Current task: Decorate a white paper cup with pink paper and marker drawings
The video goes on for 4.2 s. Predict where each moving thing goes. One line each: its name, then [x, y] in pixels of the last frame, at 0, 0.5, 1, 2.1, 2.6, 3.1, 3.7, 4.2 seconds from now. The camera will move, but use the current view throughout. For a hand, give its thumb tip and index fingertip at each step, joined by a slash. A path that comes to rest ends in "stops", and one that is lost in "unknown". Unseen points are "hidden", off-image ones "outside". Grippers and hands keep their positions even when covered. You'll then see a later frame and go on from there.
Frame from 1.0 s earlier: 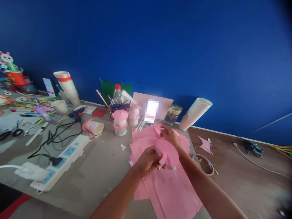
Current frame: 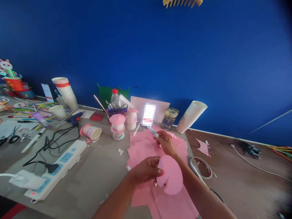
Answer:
pink paper circle with slit: [170, 174] [172, 176] [157, 157] [148, 148] [141, 141] [142, 136] stops
white and blue glue stick: [153, 132] [152, 133] [160, 133] [158, 155] [151, 153] [148, 159] [147, 163] [146, 162]
small translucent glue stick cap: hidden hidden hidden [163, 156] [157, 158] hidden hidden hidden
left hand: [163, 172]/[168, 171] [162, 174]/[168, 172] [155, 156]/[155, 157] [152, 149]/[152, 151] [148, 143]/[146, 147] stops
right hand: [157, 136]/[156, 134] [157, 137]/[155, 134] [167, 134]/[165, 138] [166, 150]/[161, 157] [158, 154]/[155, 157] [150, 160]/[149, 173] [148, 168]/[149, 172] [147, 167]/[148, 174]

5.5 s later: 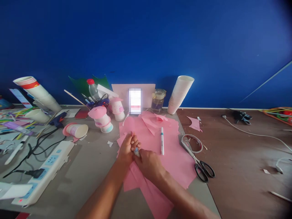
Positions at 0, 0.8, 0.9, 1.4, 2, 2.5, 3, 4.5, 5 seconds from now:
pink paper circle with slit: [130, 125] [133, 126] [132, 125] [126, 127] [123, 125] [124, 126] [130, 124] [144, 138] [142, 145]
white and blue glue stick: [136, 151] [139, 152] [138, 151] [135, 151] [134, 148] [133, 148] [134, 151] [167, 129] [153, 136]
left hand: [135, 131]/[133, 137] [137, 130]/[135, 139] [135, 129]/[133, 139] [132, 130]/[131, 134] [131, 129]/[129, 135] [131, 130]/[126, 137] [135, 130]/[134, 135] [141, 140]/[138, 146] [138, 149]/[133, 151]
right hand: [136, 154]/[139, 159] [138, 155]/[143, 160] [137, 153]/[142, 157] [135, 156]/[139, 162] [134, 151]/[137, 162] [132, 149]/[137, 164] [155, 139]/[152, 147] [164, 131]/[162, 128] [151, 139]/[150, 135]

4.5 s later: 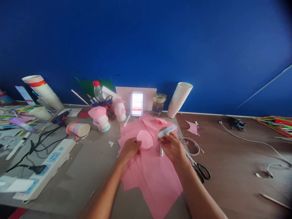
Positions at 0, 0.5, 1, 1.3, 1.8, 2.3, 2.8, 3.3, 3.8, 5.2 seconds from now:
pink paper circle with slit: [145, 139] [143, 146] [145, 151] stops
white and blue glue stick: [167, 131] [154, 137] [158, 134] [155, 137] [150, 143] [151, 146] [151, 149] [151, 148] [150, 149] [154, 143]
left hand: [141, 142]/[139, 147] [139, 150]/[133, 152] [139, 146]/[146, 146] [139, 150]/[143, 146] [140, 158]/[141, 146] [139, 149]/[141, 146] [140, 151]/[145, 148] [141, 154]/[146, 149] [140, 148]/[144, 149] [139, 149]/[145, 148]
right hand: [164, 133]/[163, 130] [152, 139]/[151, 136] [158, 136]/[156, 134] [154, 139]/[153, 136] [146, 147]/[148, 146] [148, 151]/[147, 149] [149, 152]/[147, 148] [149, 152]/[147, 149] [149, 152]/[145, 150] [150, 145]/[150, 144]

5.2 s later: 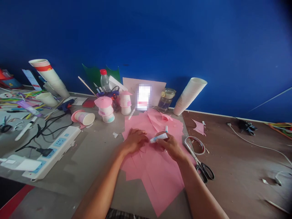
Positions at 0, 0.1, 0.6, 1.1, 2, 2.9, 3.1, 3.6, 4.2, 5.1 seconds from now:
white and blue glue stick: [159, 138] [157, 139] [153, 145] [156, 139] [154, 141] [154, 144] [156, 141] [153, 145] [159, 136] [152, 143]
right hand: [155, 140]/[155, 139] [154, 140]/[154, 139] [152, 148]/[149, 147] [152, 141]/[152, 140] [152, 143]/[149, 141] [152, 148]/[150, 148] [154, 144]/[153, 144] [152, 149]/[149, 148] [155, 138]/[156, 137] [148, 145]/[152, 147]

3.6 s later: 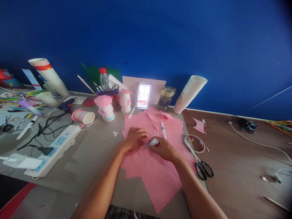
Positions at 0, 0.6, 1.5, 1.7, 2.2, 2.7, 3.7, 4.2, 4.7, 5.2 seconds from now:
white and blue glue stick: [153, 143] [159, 135] [152, 141] [159, 138] [151, 143] [153, 142] [159, 137] [156, 139] [165, 131] [164, 130]
left hand: [142, 143]/[147, 139] [142, 142]/[147, 138] [142, 142]/[147, 138] [143, 143]/[148, 139] [145, 141]/[147, 139] [145, 141]/[147, 139] [145, 141]/[147, 139] [145, 141]/[147, 138] [145, 141]/[147, 138] [142, 138]/[144, 131]
right hand: [151, 147]/[148, 147] [154, 137]/[156, 136] [148, 143]/[152, 145] [153, 137]/[157, 139] [147, 146]/[150, 147] [148, 143]/[151, 144] [153, 137]/[156, 138] [150, 140]/[153, 141] [163, 129]/[161, 128] [160, 136]/[158, 126]

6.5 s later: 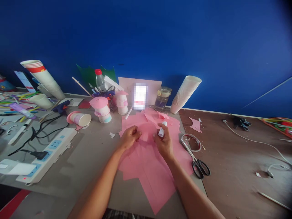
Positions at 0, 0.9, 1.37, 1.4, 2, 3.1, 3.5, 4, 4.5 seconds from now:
left hand: [142, 132]/[137, 136] [146, 134]/[145, 133] [146, 134]/[142, 140] [146, 134]/[142, 140] [148, 136]/[142, 141] [150, 137]/[145, 142] [151, 136]/[147, 142] [151, 137]/[142, 142] [149, 137]/[146, 142]

